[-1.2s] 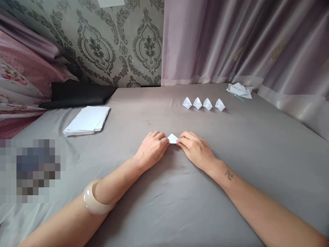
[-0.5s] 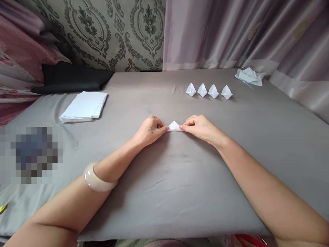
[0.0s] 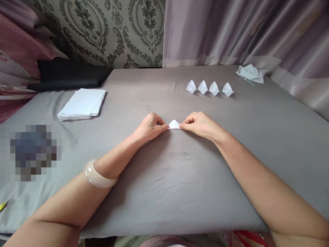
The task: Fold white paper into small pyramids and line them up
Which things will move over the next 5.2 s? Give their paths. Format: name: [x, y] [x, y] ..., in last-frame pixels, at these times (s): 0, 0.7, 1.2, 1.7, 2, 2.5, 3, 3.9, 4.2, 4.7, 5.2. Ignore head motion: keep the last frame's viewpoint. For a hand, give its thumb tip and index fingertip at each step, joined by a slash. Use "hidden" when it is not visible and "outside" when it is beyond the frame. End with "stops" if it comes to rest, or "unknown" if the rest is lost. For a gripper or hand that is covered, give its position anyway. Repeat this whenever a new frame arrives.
folded white paper pyramid: [174, 125] [174, 125] [177, 125] [176, 124] [174, 124] [171, 125] [174, 124] [175, 122] [175, 124] [175, 119] [175, 116]
left hand: [170, 126]/[163, 132] [168, 127]/[168, 126] [168, 129]/[178, 129] [167, 133]/[175, 130] [166, 135]/[171, 135] [156, 133]/[162, 136] [168, 127]/[168, 129] [178, 121]/[173, 127] [176, 119]/[172, 127] [175, 117]/[173, 126] [175, 120]/[177, 123]
right hand: [180, 127]/[185, 130] [180, 127]/[187, 130] [191, 124]/[186, 124] [190, 130]/[179, 130] [183, 137]/[172, 129] [178, 133]/[171, 130] [175, 124]/[173, 121] [179, 118]/[177, 119] [180, 116]/[174, 118] [181, 116]/[178, 116] [178, 120]/[181, 120]

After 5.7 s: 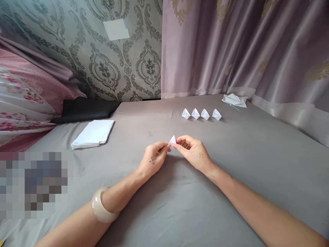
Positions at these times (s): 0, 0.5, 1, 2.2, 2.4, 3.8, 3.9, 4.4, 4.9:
folded white paper pyramid: [172, 142] [174, 146] [177, 154] [172, 150] [171, 153] [173, 147] [171, 149] [170, 150] [171, 152]
left hand: [171, 146]/[172, 152] [173, 143]/[178, 145] [177, 153]/[174, 156] [173, 143]/[172, 147] [173, 143]/[172, 150] [172, 144]/[172, 149] [173, 149]/[174, 146] [172, 149]/[173, 149] [168, 153]/[174, 149]
right hand: [174, 144]/[175, 146] [176, 147]/[174, 147] [178, 150]/[176, 154] [173, 145]/[173, 151] [170, 148]/[172, 152] [177, 145]/[175, 150] [177, 145]/[175, 149] [174, 147]/[171, 150] [176, 148]/[172, 151]

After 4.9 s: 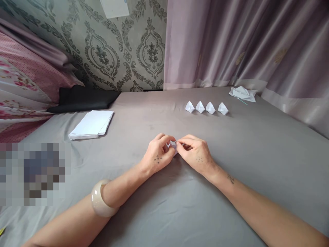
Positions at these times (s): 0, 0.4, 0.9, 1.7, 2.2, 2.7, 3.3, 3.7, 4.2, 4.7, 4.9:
folded white paper pyramid: [173, 147] [174, 149] [173, 148] [171, 145] [169, 146] [171, 142] [170, 139] [170, 139] [167, 139] [169, 144] [171, 144]
left hand: [170, 148]/[176, 144] [164, 148]/[171, 148] [166, 151]/[172, 151] [167, 148]/[169, 152] [167, 148]/[169, 145] [169, 140]/[173, 141] [169, 136]/[172, 138] [168, 138]/[171, 139] [166, 138]/[167, 136] [162, 148]/[168, 146] [167, 152]/[171, 151]
right hand: [179, 143]/[175, 146] [182, 145]/[176, 145] [182, 154]/[174, 150] [174, 148]/[175, 153] [175, 146]/[174, 150] [174, 146]/[173, 153] [171, 139]/[170, 144] [171, 141]/[170, 147] [169, 141]/[170, 149] [182, 150]/[172, 147] [177, 152]/[172, 151]

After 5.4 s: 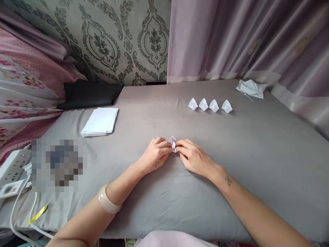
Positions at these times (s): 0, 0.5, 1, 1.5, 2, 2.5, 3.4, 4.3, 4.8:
left hand: [170, 151]/[175, 152] [172, 151]/[175, 152] [171, 150]/[174, 152] [172, 151]/[174, 152] [171, 151]/[174, 154] [171, 152]/[174, 143] [172, 151]/[174, 144] [171, 148]/[175, 149] [171, 148]/[176, 149]
right hand: [180, 151]/[174, 154] [180, 153]/[174, 149] [178, 152]/[175, 152] [175, 153]/[173, 155] [177, 154]/[175, 156] [181, 152]/[173, 144] [183, 152]/[173, 140] [181, 149]/[174, 150] [184, 150]/[175, 149]

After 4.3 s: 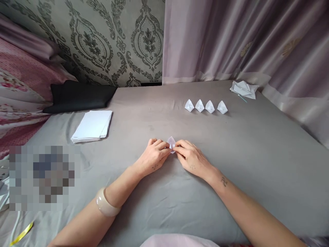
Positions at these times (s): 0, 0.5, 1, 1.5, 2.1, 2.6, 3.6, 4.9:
folded white paper pyramid: [171, 144] [172, 145] [173, 137] [177, 106] [180, 106] stops
white paper sheet: [93, 125] [93, 125] [93, 125] [93, 125] [93, 125] [93, 125] [94, 123] [83, 116]
left hand: [168, 152]/[173, 152] [168, 151]/[174, 152] [155, 141]/[162, 140] stops
right hand: [178, 152]/[172, 153] [181, 153]/[173, 152] [178, 145]/[174, 146] [180, 109]/[177, 112] [178, 147]/[174, 150] [177, 156]/[173, 159] [175, 155]/[171, 155] [176, 154]/[172, 156]

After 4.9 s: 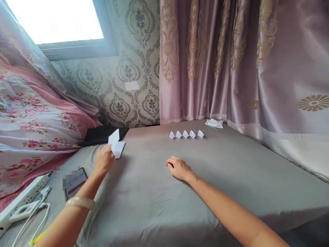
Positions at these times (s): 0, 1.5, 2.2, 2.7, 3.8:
white paper sheet: [114, 139] [168, 150] [167, 152] stops
left hand: [111, 153]/[115, 148] [160, 167]/[168, 161] [156, 169]/[165, 161] [158, 169]/[166, 164] [160, 161]/[159, 167]
right hand: [169, 163]/[167, 167] [178, 163]/[171, 164] [179, 165]/[168, 159] [180, 167]/[169, 163] [174, 160]/[176, 167]

